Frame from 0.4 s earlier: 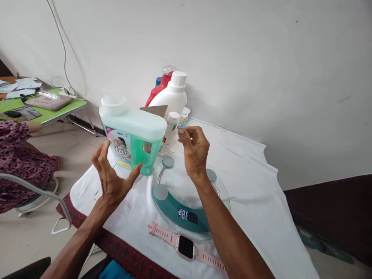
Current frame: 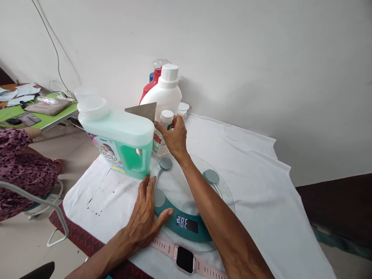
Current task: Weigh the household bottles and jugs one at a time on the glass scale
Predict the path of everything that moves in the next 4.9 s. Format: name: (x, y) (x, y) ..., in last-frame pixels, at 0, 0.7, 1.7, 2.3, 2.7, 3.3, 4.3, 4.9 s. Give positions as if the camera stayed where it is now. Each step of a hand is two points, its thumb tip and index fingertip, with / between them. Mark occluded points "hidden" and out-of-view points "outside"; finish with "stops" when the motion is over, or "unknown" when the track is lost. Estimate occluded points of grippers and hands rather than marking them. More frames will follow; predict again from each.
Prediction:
small clear bottle with red label: (162, 133) (200, 152) (204, 168) (204, 168) (204, 168) (218, 155) (246, 113) (234, 113)
left hand: (167, 205)/(155, 176) (167, 204)/(153, 174) (164, 197)/(155, 176) (165, 197)/(156, 176) (164, 198)/(156, 177) (161, 199)/(154, 178) (164, 197)/(157, 176) (161, 199)/(154, 177)
right hand: (153, 122)/(166, 123) (194, 138)/(201, 145) (270, 206)/(248, 201) (260, 198)/(242, 198) (247, 190)/(250, 175) (201, 160)/(218, 149) (230, 115)/(252, 110) (163, 107)/(166, 100)

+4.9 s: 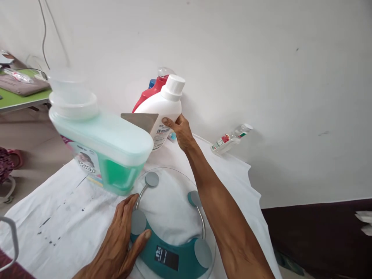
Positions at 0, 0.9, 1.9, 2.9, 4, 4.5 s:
white jug with green label: (161, 111) (170, 121) (200, 131) (222, 148) (244, 194) (235, 192)
left hand: (141, 223)/(137, 195) (141, 225)/(138, 195) (141, 226)/(138, 196) (141, 228)/(135, 195) (149, 235)/(139, 194) (147, 235)/(139, 194)
right hand: (162, 117)/(164, 109) (170, 127)/(172, 113) (181, 131)/(185, 136) (240, 141)/(238, 162) (281, 234)/(283, 260) (301, 260)/(251, 252)

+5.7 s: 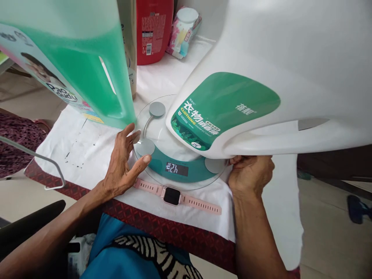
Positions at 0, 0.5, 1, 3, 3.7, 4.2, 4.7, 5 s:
white jug with green label: (273, 85) (273, 85) (295, 57) outside hidden hidden hidden hidden
red OMO detergent jug: (153, 29) (153, 29) (153, 29) (153, 29) outside outside outside outside
left hand: (149, 158)/(136, 125) (149, 154)/(135, 125) (147, 148)/(133, 125) (149, 149)/(135, 125) (152, 150)/(136, 126) (149, 150)/(135, 125) stops
right hand: (263, 138)/(243, 158) (275, 138)/(253, 151) (361, 132)/(279, 144) outside unknown

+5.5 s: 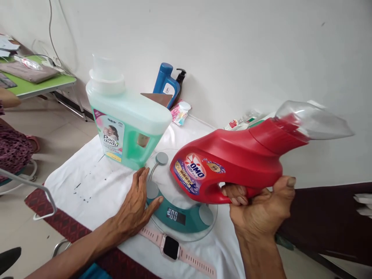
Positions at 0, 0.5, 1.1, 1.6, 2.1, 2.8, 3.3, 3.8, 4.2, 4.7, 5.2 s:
red OMO detergent jug: (235, 161) (238, 161) (238, 161) (238, 161) (238, 161) (257, 147) (250, 131) (244, 125) stops
pink wet wipes pack: (180, 113) (180, 113) (180, 113) (180, 113) (180, 113) (180, 113) (180, 113) (180, 113) (180, 113) (184, 113) (190, 122)
left hand: (158, 194)/(150, 168) (159, 194)/(150, 168) (159, 192)/(153, 168) (160, 191)/(158, 172) (159, 191)/(159, 172) (156, 190)/(154, 171) (156, 189)/(157, 171) stops
right hand: (299, 174)/(252, 193) (302, 202)/(252, 202) (260, 206)/(233, 214) (231, 204)/(225, 218) (281, 206)/(253, 198) (312, 155)/(273, 176) (262, 128)/(251, 143) (249, 121)/(256, 126) (173, 106)/(189, 94) (178, 114)/(190, 107) (192, 118)/(200, 119)

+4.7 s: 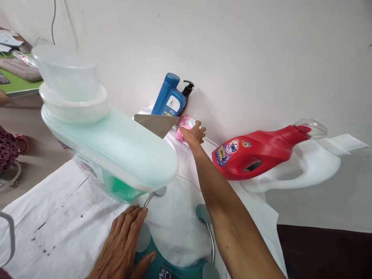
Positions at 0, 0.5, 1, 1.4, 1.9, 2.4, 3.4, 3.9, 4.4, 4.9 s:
pink wet wipes pack: (186, 129) (193, 141) (192, 231) (188, 234) (188, 234) (188, 234) (207, 230) (246, 205) (259, 235) (259, 235)
right hand: (179, 129)/(193, 123) (196, 138)/(205, 140) (203, 252)/(220, 219) outside/(245, 267) (265, 277)/(230, 269) (256, 271)/(228, 268) (226, 240)/(216, 222) (253, 202)/(272, 212) (163, 220)/(169, 190) (101, 172)/(122, 176)

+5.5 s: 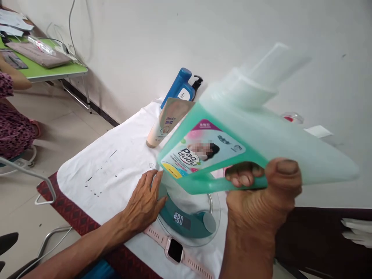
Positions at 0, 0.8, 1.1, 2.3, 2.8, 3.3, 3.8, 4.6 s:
green translucent detergent jug: (232, 136) (263, 181) (263, 181) (263, 181) (263, 181) (263, 177) (306, 142) (262, 147)
left hand: (164, 195)/(166, 173) (170, 189)/(161, 167) (179, 163)/(171, 150) (175, 158)/(172, 153) (177, 158)/(172, 153) (177, 157)/(172, 152) (178, 157)/(172, 152) (174, 158)/(172, 154)
right hand: (263, 152)/(270, 180) (363, 251)/(292, 216) (290, 231)/(251, 225) (238, 205)/(235, 217) unknown

